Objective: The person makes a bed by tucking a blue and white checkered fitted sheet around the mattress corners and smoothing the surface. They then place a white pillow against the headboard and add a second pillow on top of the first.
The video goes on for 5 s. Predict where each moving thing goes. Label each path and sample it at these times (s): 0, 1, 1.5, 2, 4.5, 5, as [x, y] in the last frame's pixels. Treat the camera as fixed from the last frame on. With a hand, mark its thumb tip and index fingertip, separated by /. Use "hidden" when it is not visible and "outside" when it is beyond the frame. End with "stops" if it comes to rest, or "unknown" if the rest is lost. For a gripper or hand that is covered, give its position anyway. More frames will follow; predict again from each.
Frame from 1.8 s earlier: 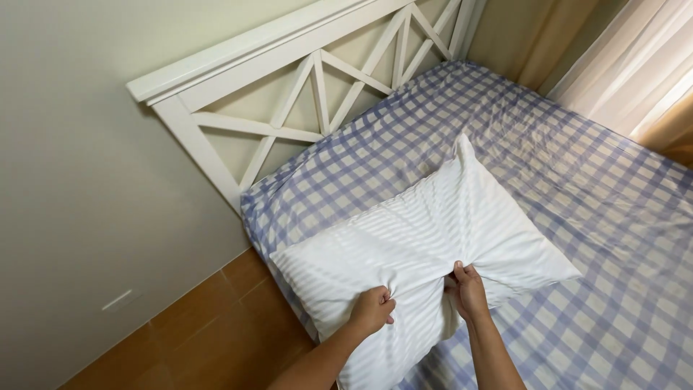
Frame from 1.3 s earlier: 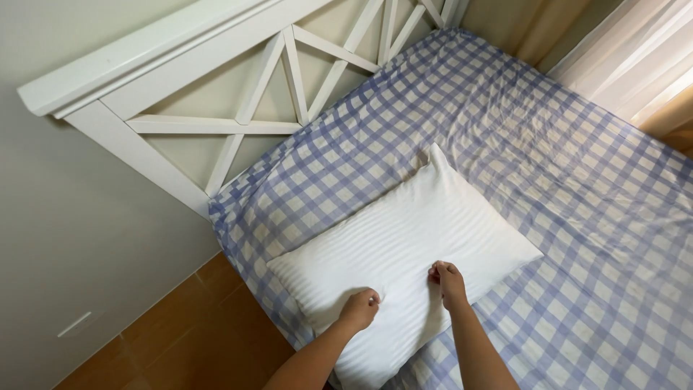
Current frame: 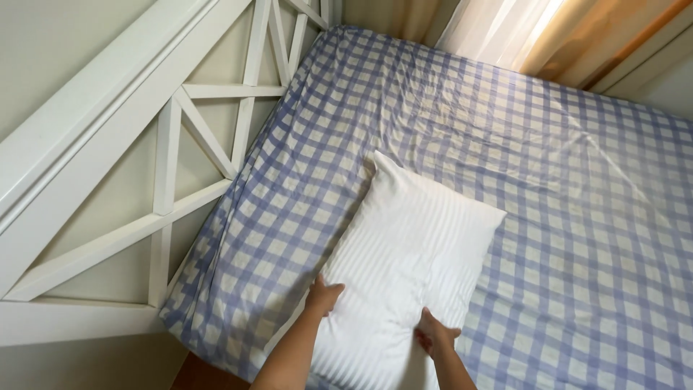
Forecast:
white striped pillow: [395, 276] [360, 125] [339, 100] [338, 83] [368, 101] [368, 101]
left hand: [344, 286]/[318, 274] [306, 145]/[312, 152] [296, 108]/[302, 111] [302, 102]/[300, 93] [394, 337]/[378, 303] [425, 337]/[417, 314]
right hand: [422, 308]/[460, 335] [406, 179]/[406, 179] [387, 135]/[387, 136] [380, 109]/[377, 109] unknown

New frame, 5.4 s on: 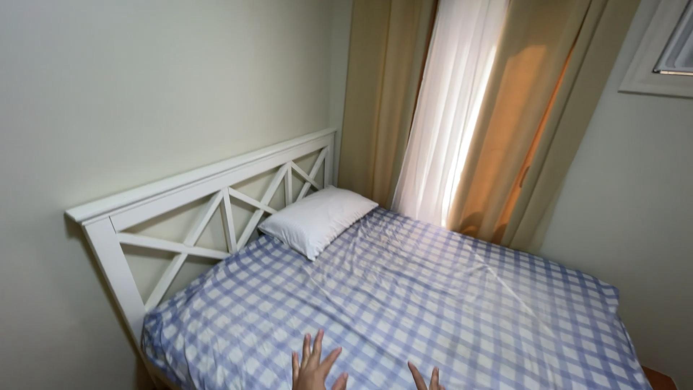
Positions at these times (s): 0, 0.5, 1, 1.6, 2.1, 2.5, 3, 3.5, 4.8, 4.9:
left hand: [345, 372]/[338, 351] outside outside outside unknown

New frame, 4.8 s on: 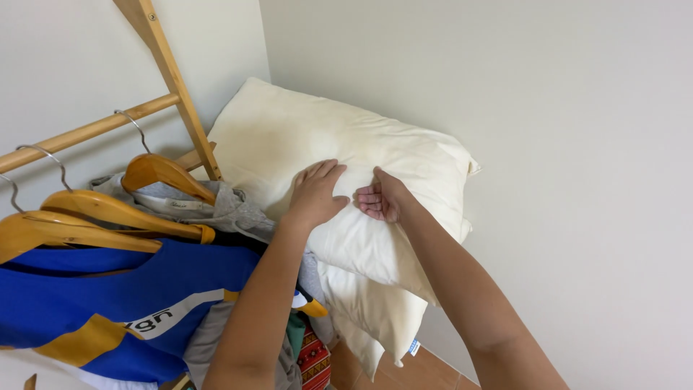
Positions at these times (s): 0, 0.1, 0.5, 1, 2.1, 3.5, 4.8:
cream pillow: [341, 173] [341, 173] [352, 173] [359, 173] outside hidden hidden
left hand: [345, 200]/[342, 166] [343, 192]/[338, 161] [340, 179]/[332, 145] [335, 144]/[334, 141] outside unknown
right hand: [378, 168]/[359, 192] [373, 173]/[361, 189] [385, 166]/[367, 180] [365, 173]/[387, 141] outside unknown

